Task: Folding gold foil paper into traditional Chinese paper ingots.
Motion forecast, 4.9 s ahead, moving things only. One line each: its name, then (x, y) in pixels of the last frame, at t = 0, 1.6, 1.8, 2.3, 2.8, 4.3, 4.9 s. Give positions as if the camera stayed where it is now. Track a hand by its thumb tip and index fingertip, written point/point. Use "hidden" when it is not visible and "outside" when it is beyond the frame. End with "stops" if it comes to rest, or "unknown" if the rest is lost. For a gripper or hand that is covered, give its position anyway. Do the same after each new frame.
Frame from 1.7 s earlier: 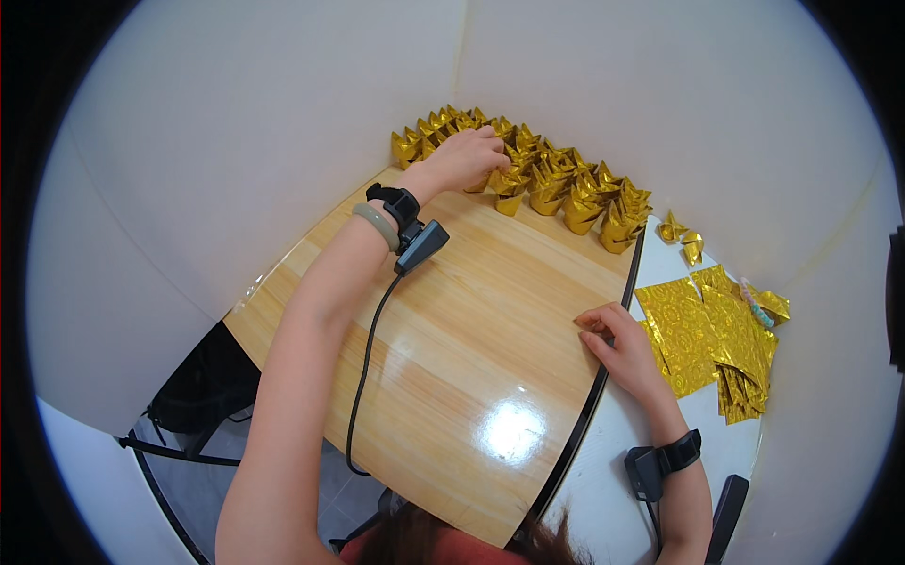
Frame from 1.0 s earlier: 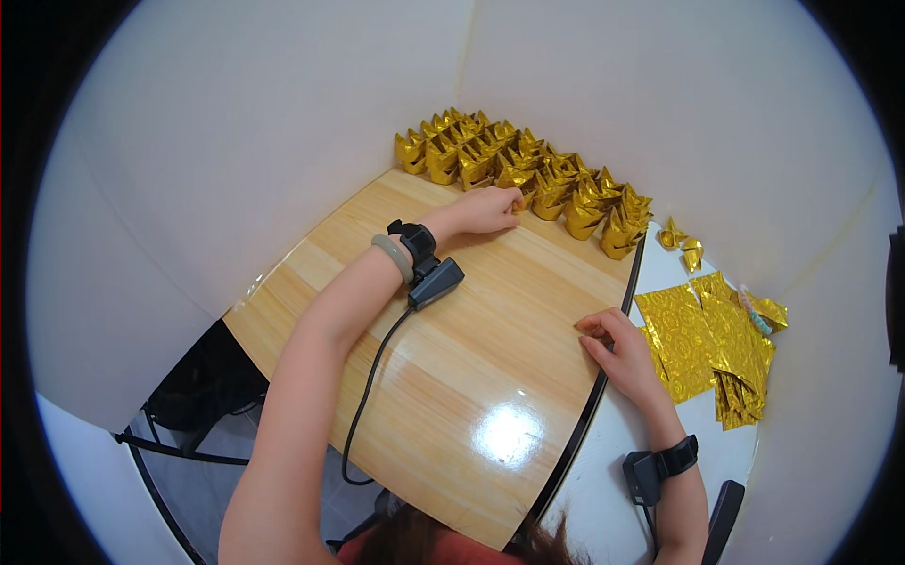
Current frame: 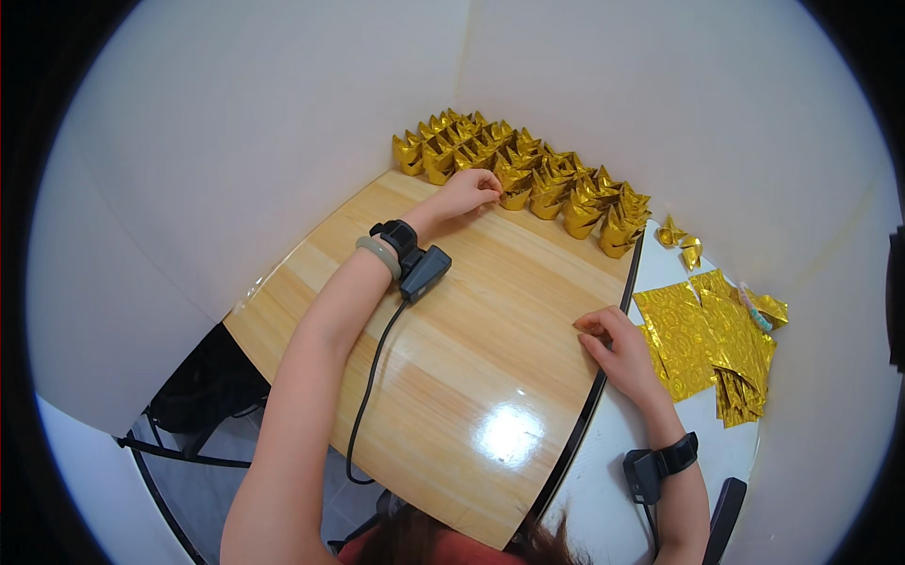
left hand: (498, 196)/(499, 195) (447, 176)/(452, 173) (455, 186)/(463, 184) (507, 221)/(523, 217) (499, 215)/(509, 209) (449, 181)/(451, 180) (476, 185)/(487, 188)

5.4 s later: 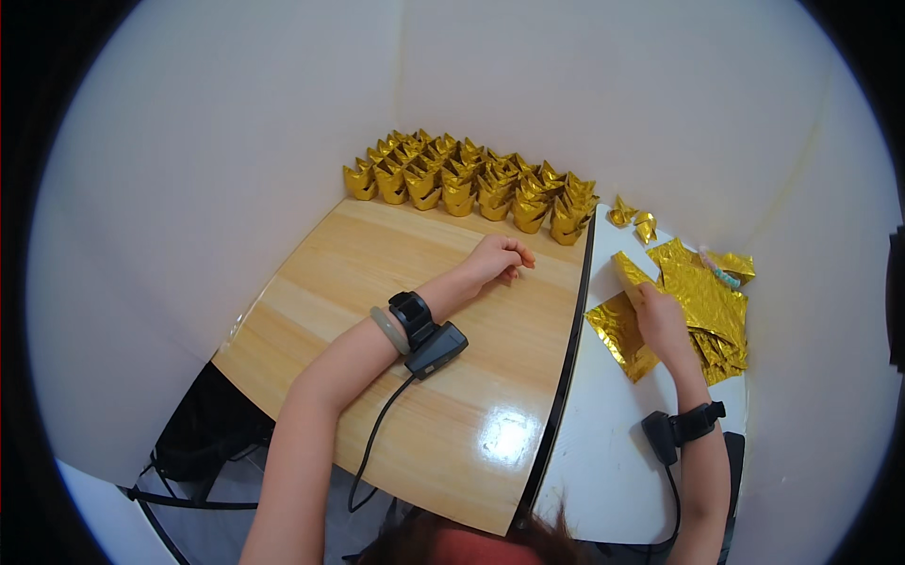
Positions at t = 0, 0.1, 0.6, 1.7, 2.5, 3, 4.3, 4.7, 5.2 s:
gold foil paper sheet: (636, 280) (626, 261) (518, 311) (520, 309) (534, 301) stops
left hand: (519, 261)/(529, 260) (518, 253)/(525, 253) (474, 253)/(475, 225) (499, 305)/(502, 295) (500, 280)/(503, 268) (498, 274)/(496, 271) unknown
right hand: (643, 305)/(641, 291) (645, 289)/(643, 269) (574, 301)/(578, 277) (554, 320)/(564, 300) (580, 292)/(581, 287) (583, 292)/(585, 285) (587, 291)/(588, 286) (591, 289)/(591, 286) (593, 287)/(594, 285)

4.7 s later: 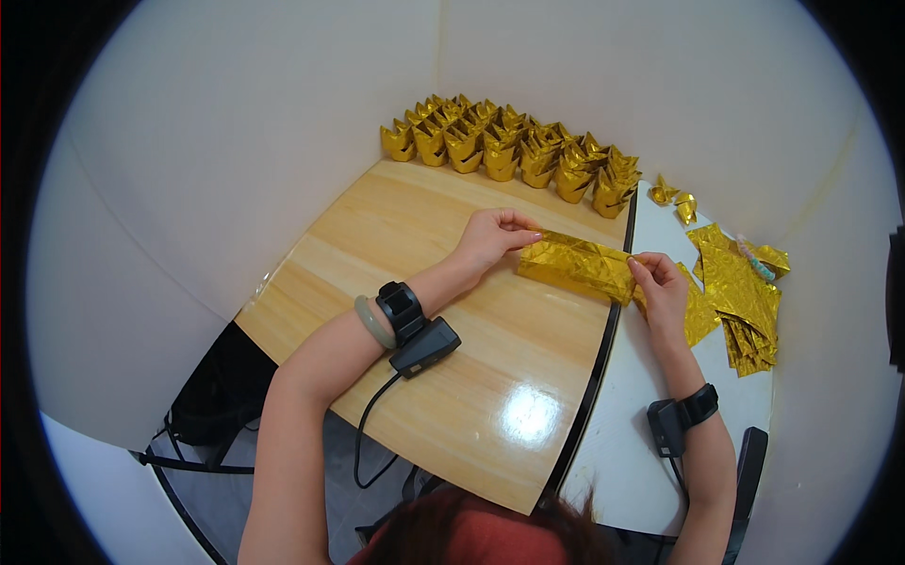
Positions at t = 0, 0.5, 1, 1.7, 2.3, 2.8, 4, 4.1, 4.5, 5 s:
gold foil paper sheet: (577, 264) (578, 263) (572, 263) (549, 282) stops
left hand: (536, 237)/(538, 231) (535, 230)/(535, 228) (530, 223)/(531, 223) (495, 255)/(496, 251) (528, 279)/(519, 274) (525, 300)/(519, 265) (507, 302)/(522, 268) stops
right hand: (632, 264)/(631, 261) (634, 262)/(635, 260) (629, 265)/(627, 264) (600, 278)/(603, 275) (576, 282)/(590, 280) (572, 302)/(589, 273) (557, 377)/(570, 294) unknown

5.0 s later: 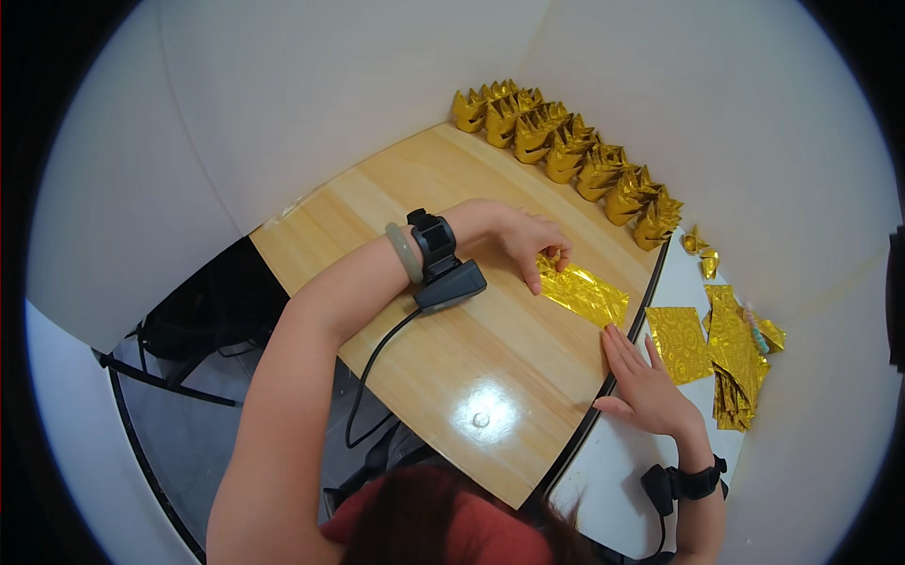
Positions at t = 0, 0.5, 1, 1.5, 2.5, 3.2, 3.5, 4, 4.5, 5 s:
gold foil paper sheet: (581, 292) (579, 295) (564, 298) (579, 311) (575, 304) (576, 317) (573, 316) (556, 328) (569, 317) (567, 326)
left hand: (531, 297)/(556, 270) (531, 294)/(555, 273) (524, 267)/(537, 254) (551, 320)/(563, 312) (554, 320)/(553, 305) (555, 308)/(560, 294) (550, 308)/(563, 290) (517, 325)/(544, 306) (534, 306)/(548, 299) (524, 308)/(555, 303)
right hand: (591, 409)/(611, 335) (633, 348)/(614, 316) (596, 356)/(598, 329) (607, 345)/(603, 324) (575, 402)/(601, 320) (549, 418)/(545, 336) (595, 364)/(609, 310) (606, 343)/(604, 307) (604, 354)/(595, 336) (624, 368)/(609, 316)

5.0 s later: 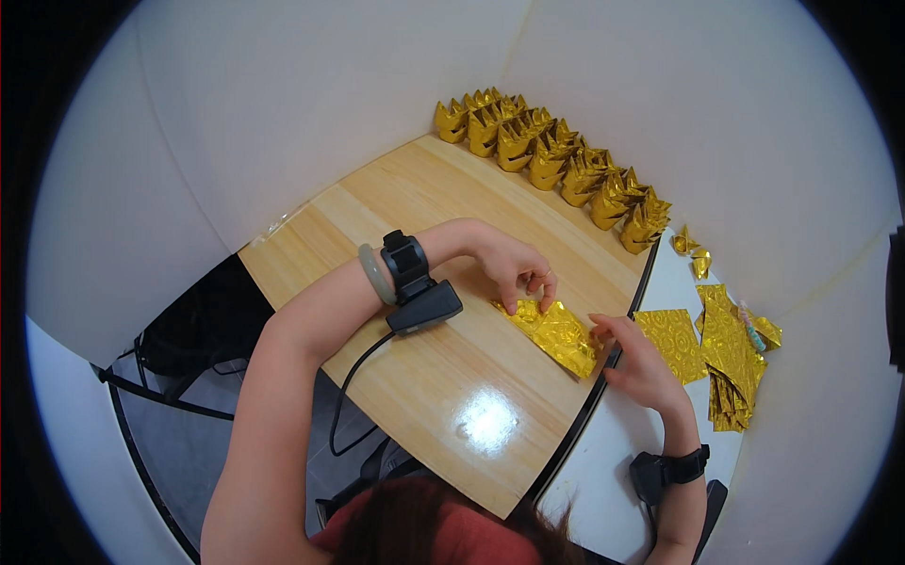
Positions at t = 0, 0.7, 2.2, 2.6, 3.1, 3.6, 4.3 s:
gold foil paper sheet: (553, 333) (549, 342) (546, 334) (554, 322) (568, 314) stops
left hand: (508, 317)/(540, 310) (509, 330)/(536, 321) (539, 337)/(544, 311) (541, 320)/(546, 303) (538, 321)/(559, 308) (541, 311)/(569, 295) (543, 327)/(572, 299)
right hand: (612, 373)/(594, 321) (590, 378)/(582, 358) (575, 353)/(590, 335) (597, 333)/(605, 326) (601, 336)/(604, 324) (553, 373)/(592, 308) (578, 348)/(584, 321)

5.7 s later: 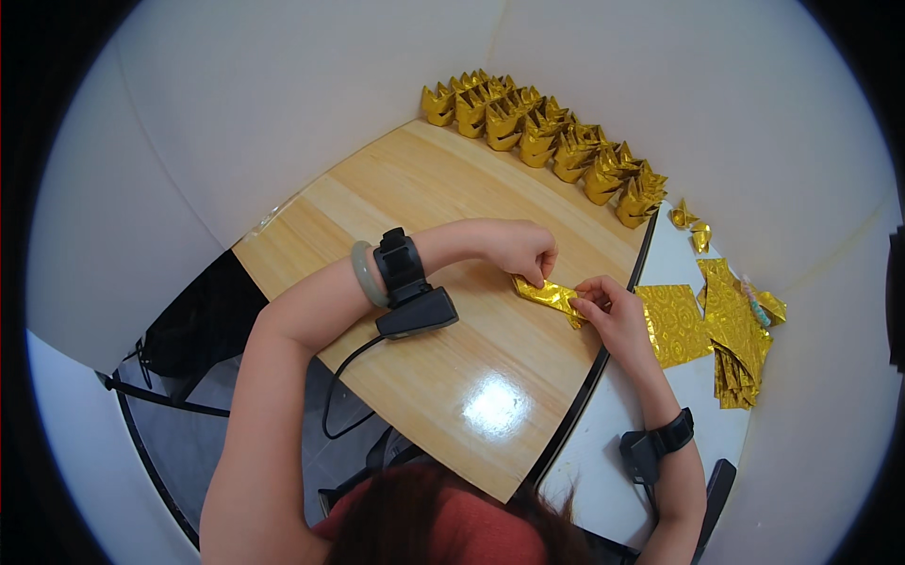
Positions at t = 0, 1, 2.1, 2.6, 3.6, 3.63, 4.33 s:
gold foil paper sheet: (553, 297) (559, 302) (571, 315) (561, 315) (547, 319) stops
left hand: (538, 288)/(538, 278) (536, 298)/(551, 287) (554, 304)/(563, 295) (554, 312)/(561, 301) (554, 305)/(559, 298) stops
right hand: (576, 301)/(581, 293) (573, 358)/(586, 295) (579, 329)/(599, 307) (595, 314)/(607, 277) (581, 325)/(575, 308) (581, 326)/(575, 308) (619, 342)/(585, 317)

